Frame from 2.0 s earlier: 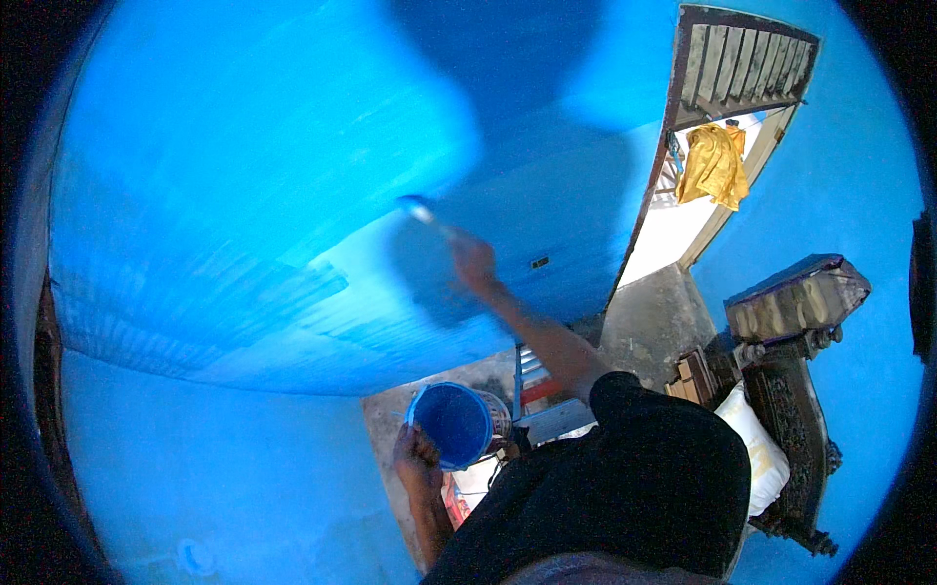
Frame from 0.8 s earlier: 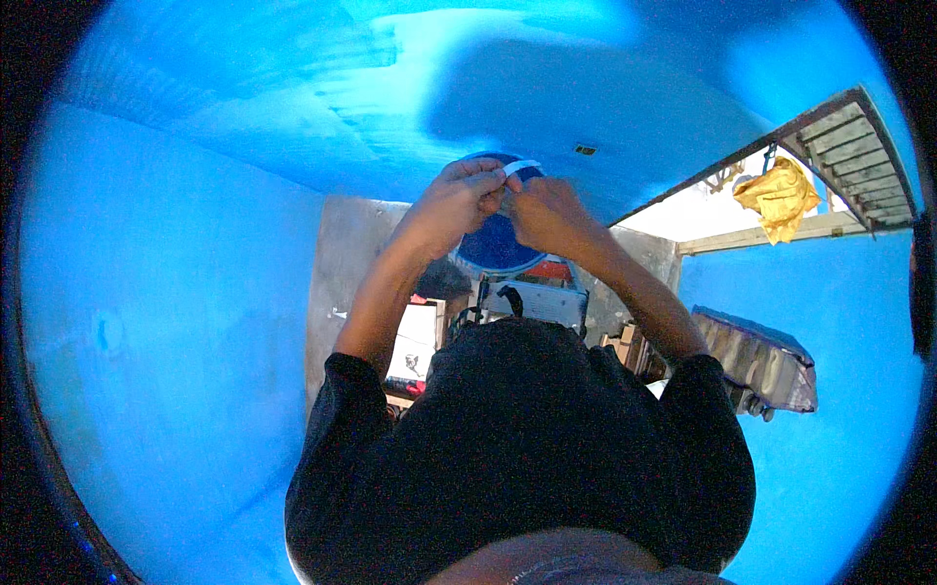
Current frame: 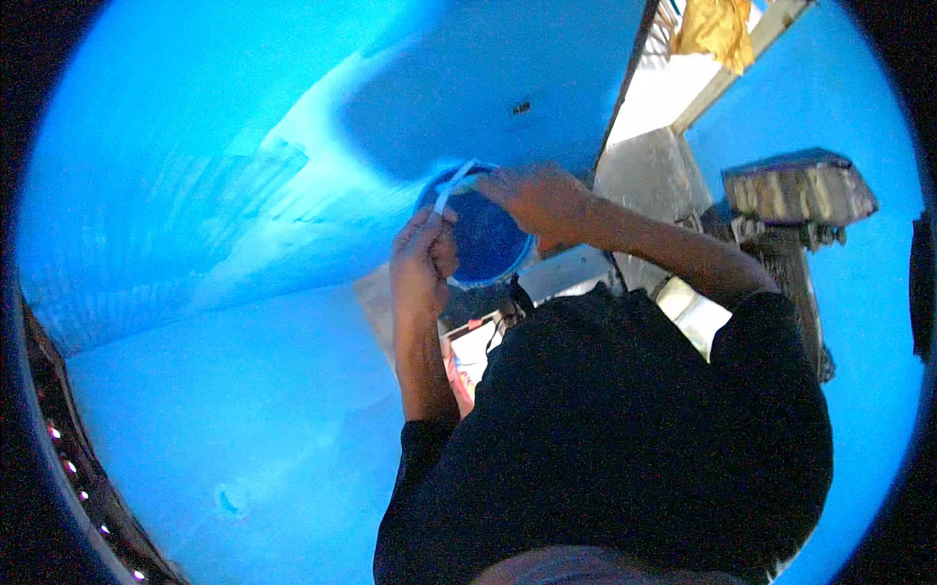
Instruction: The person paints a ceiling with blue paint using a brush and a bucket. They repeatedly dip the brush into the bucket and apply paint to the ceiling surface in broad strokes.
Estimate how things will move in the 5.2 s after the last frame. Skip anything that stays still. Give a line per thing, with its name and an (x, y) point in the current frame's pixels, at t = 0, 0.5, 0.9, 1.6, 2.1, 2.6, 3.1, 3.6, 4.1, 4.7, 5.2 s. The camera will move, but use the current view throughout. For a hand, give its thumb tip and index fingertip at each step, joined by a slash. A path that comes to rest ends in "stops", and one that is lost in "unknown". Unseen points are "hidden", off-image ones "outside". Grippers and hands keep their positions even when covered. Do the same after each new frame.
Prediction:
blue paint bucket: (480, 230) (470, 221) (468, 225) (467, 232) (476, 227) (477, 228) (475, 231) (466, 226) (462, 227) (466, 224) (445, 234)
paintbrush: (471, 181) (475, 246) (473, 180) (471, 195) (486, 235) (472, 185) (482, 237) (484, 204) (470, 184) (476, 184) (639, 28)
left hand: (434, 215)/(449, 218) (424, 207)/(438, 207) (427, 215)/(441, 216) (438, 212)/(454, 216) (439, 203)/(455, 205) (440, 220)/(455, 221) (434, 213)/(451, 214) (431, 209)/(448, 208) (423, 212)/(442, 214) (426, 207)/(443, 210) (390, 235)/(401, 236)
right hand: (507, 210)/(489, 191) (497, 228)/(494, 222) (506, 205)/(503, 193) (502, 215)/(502, 204) (502, 223)/(496, 209) (503, 205)/(487, 188) (498, 230)/(490, 218) (509, 216)/(503, 200) (496, 203)/(490, 189) (498, 205)/(491, 188) (661, 52)/(659, 44)

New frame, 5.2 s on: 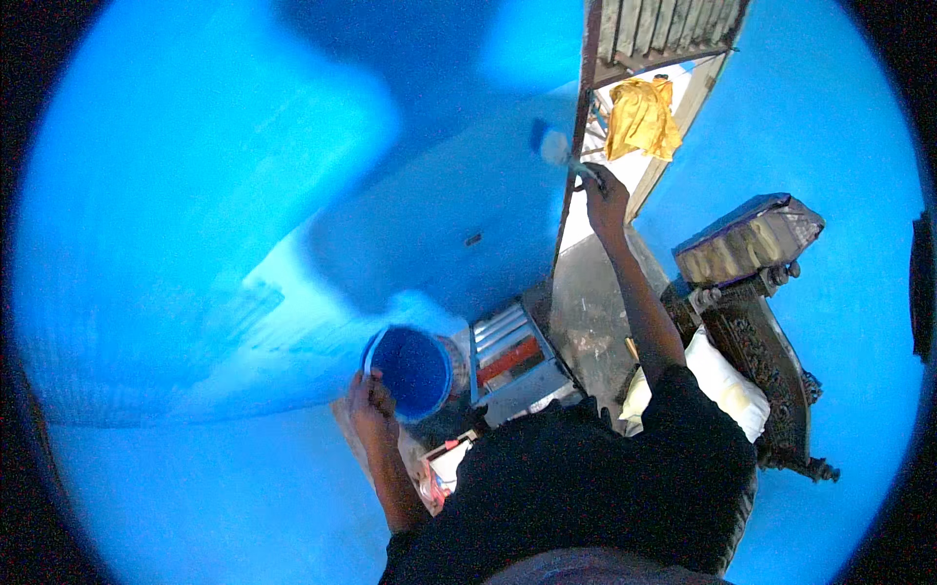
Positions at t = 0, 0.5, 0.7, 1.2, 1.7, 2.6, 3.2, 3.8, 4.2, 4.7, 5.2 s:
blue paint bucket: (411, 373) (403, 383) (406, 385) (414, 384) (413, 388) (403, 404) (407, 414) (393, 401) (398, 401) (425, 399) (430, 371)
paintbrush: (568, 158) (597, 110) (586, 108) (472, 177) (572, 120) (507, 148) (349, 236) (519, 173) (429, 355) (422, 352) (442, 367)
left hand: (365, 375)/(374, 376) (347, 389)/(355, 389) (349, 393)/(358, 394) (359, 393)/(369, 394) (366, 399)/(375, 399) (362, 417)/(372, 419) (362, 428)/(371, 429) (358, 404)/(370, 404) (368, 383)/(378, 380) (394, 356)/(408, 358) (403, 340)/(417, 345)
right hand: (589, 178)/(587, 169) (602, 127)/(604, 121) (591, 124)/(592, 119) (502, 192)/(498, 175) (572, 143)/(576, 134) (509, 177)/(513, 166) (373, 254)/(370, 243) (555, 187)/(549, 176) (454, 339)/(446, 331) (448, 359)/(424, 354) (455, 352)/(449, 348)

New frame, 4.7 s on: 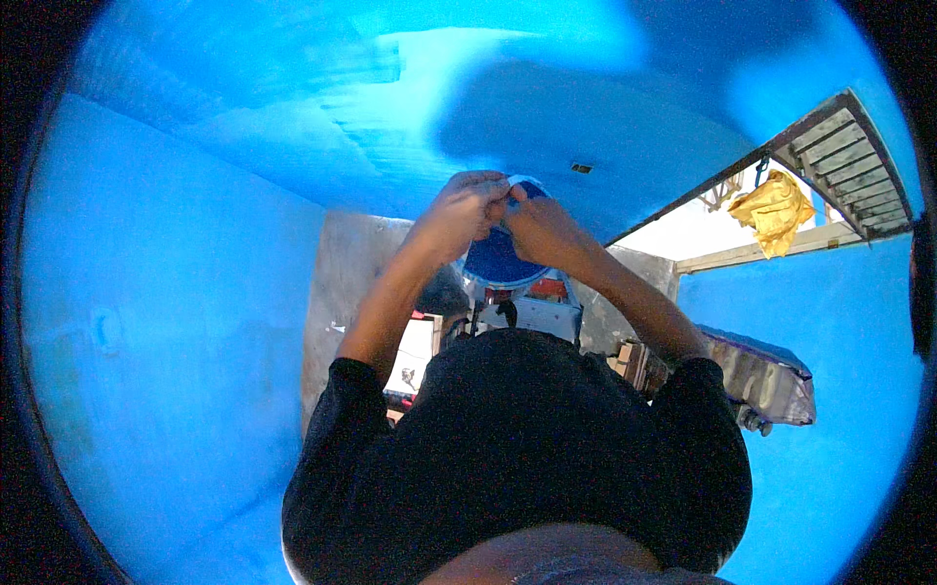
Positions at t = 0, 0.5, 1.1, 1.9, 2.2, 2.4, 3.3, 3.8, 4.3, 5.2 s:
blue paint bucket: (501, 246) (520, 226) (517, 215) (511, 207) (519, 213) (523, 213) (520, 213) (512, 206) (474, 215) (476, 225)
paintbrush: (505, 209) (518, 234) (529, 183) (532, 175) (536, 203) (513, 230) (510, 227) (589, 204) (744, 184) (638, 134)
left hand: (509, 185)/(517, 198) (521, 181)/(528, 195) (501, 192)/(511, 205) (490, 172)/(500, 184) (497, 165)/(508, 176) (501, 167)/(512, 177) (499, 166)/(510, 176) (469, 165)/(476, 172) (426, 187)/(429, 193) (414, 194)/(422, 201)
right hand: (523, 234)/(505, 212) (541, 231)/(539, 223) (553, 217)/(553, 198) (547, 210)/(552, 205) (551, 227)/(559, 218) (529, 229)/(531, 219) (527, 226)/(528, 218) (619, 224)/(621, 214) (737, 199)/(742, 196) (648, 170)/(653, 150)

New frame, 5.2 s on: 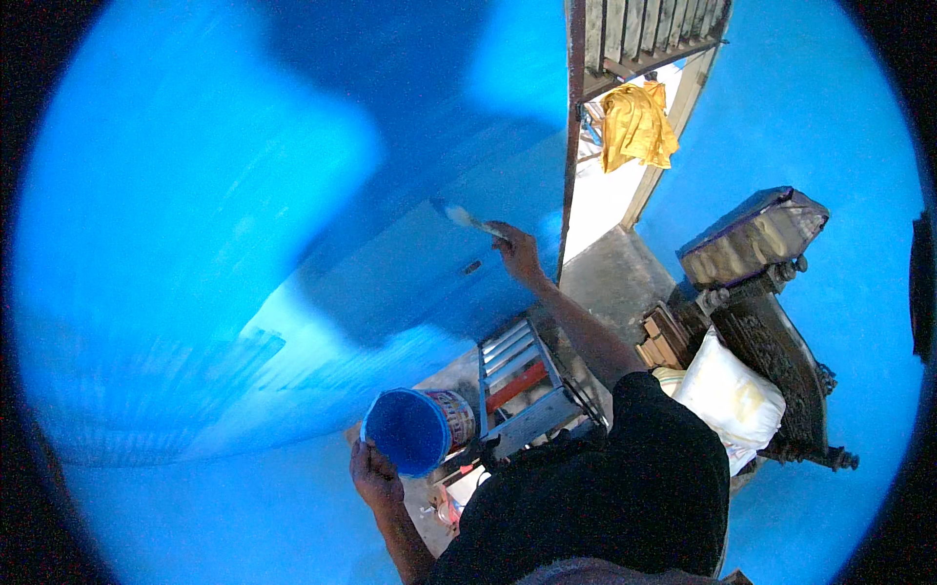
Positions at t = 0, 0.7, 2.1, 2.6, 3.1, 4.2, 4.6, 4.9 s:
blue paint bucket: (416, 429) (414, 440) (411, 464) (404, 454) (404, 456) (422, 437) (417, 436) (412, 438)
paintbrush: (471, 221) (479, 198) (406, 253) (487, 250) (418, 424) (411, 393) (422, 426) (420, 425)
left hand: (358, 446)/(367, 446) (367, 459)/(375, 460) (370, 484)/(379, 486) (363, 463)/(373, 462) (360, 438)/(375, 436) (399, 424)/(414, 419) (373, 418)/(387, 416) (373, 422)/(386, 420)
right hand: (506, 238)/(493, 221) (484, 235)/(486, 217) (427, 264)/(423, 255) (529, 261)/(524, 251) (438, 410)/(428, 404) (456, 389)/(440, 381) (432, 411)/(432, 403) (427, 417)/(427, 410)

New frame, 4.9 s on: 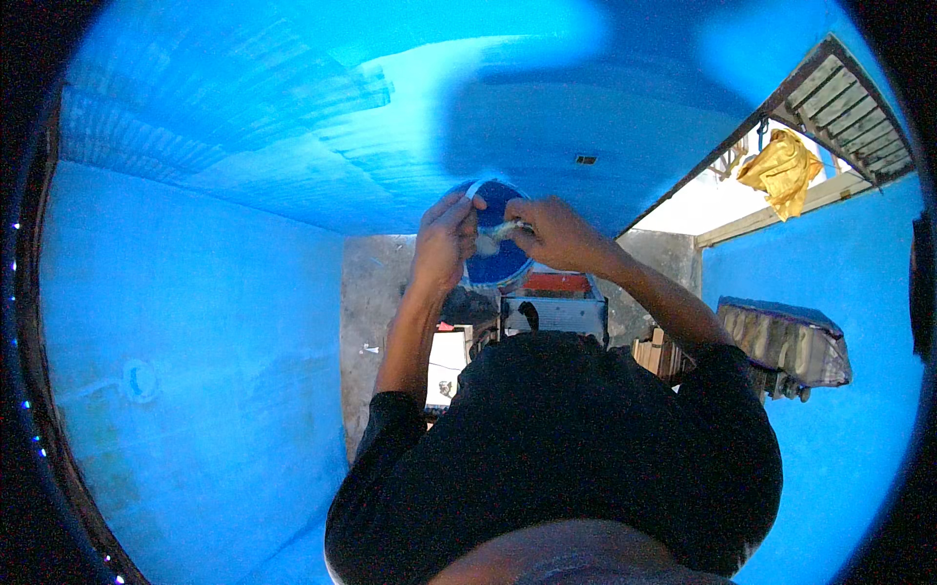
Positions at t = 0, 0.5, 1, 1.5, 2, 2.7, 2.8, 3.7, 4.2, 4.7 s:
blue paint bucket: (493, 238) (504, 236) (496, 242) (495, 231) (480, 245) (476, 249) (480, 244) (410, 288) (420, 302) (417, 286)
paintbrush: (499, 235) (511, 225) (497, 203) (503, 241) (489, 208) (495, 233) (496, 213) (393, 108) (393, 73) (571, 80)
left hand: (466, 198)/(480, 205) (472, 200)/(484, 206) (470, 212)/(482, 218) (467, 195)/(479, 203) (463, 211)/(476, 221) (463, 210)/(475, 221) (460, 211)/(471, 220) (379, 284)/(390, 288) (369, 301)/(380, 304) (378, 295)/(380, 295)
right hand: (513, 232)/(517, 227) (535, 238)/(535, 227) (520, 231)/(518, 218) (524, 242)/(524, 231) (512, 232)/(505, 218) (512, 235)/(508, 228) (518, 227)/(513, 216) (413, 121)/(414, 126) (407, 78)/(406, 86) (559, 101)/(559, 98)

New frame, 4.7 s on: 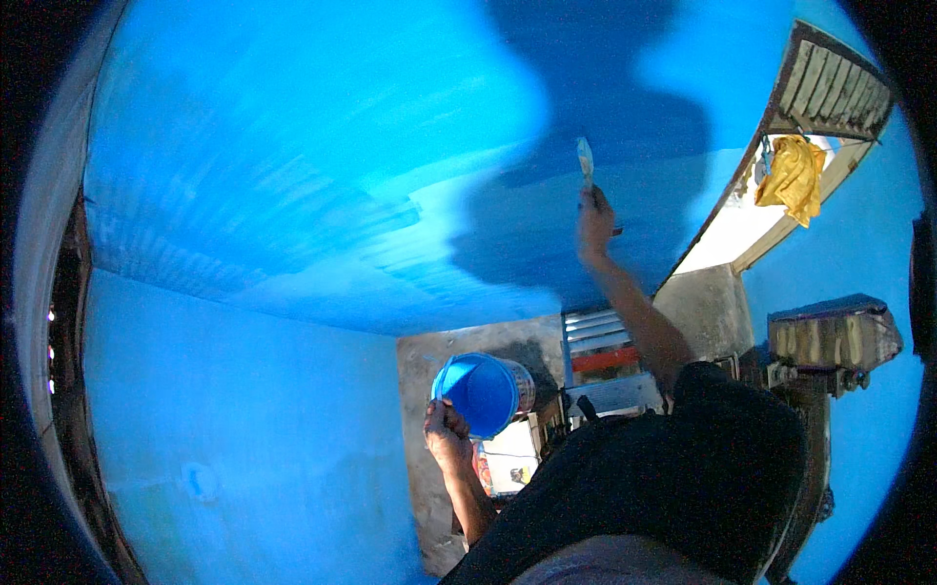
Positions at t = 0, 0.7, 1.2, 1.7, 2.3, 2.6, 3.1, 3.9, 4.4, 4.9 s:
blue paint bucket: (482, 395) (487, 414) (483, 396) (488, 395) (518, 382) (541, 383) (542, 373) (527, 366) stops
paintbrush: (586, 165) (382, 227) (563, 164) (601, 276) (521, 371) (526, 368) (534, 343) (526, 349) (533, 378) (532, 337)
left hand: (446, 407)/(448, 408) (445, 426)/(448, 428) (438, 410)/(447, 415) (462, 383)/(477, 384) (496, 354)/(507, 355) (506, 359)/(520, 363) (504, 359)/(516, 360) (492, 346)/(503, 349) (500, 344)/(512, 346) (496, 352)/(507, 355)
right hand: (580, 190)/(579, 186) (401, 235)/(401, 228) (579, 183)/(578, 176) (634, 276)/(623, 258) (533, 360)/(522, 346) (546, 366)/(553, 356) (556, 356)/(560, 342) (547, 360)/(551, 346) (551, 368)/(548, 361) (556, 344)/(559, 336)

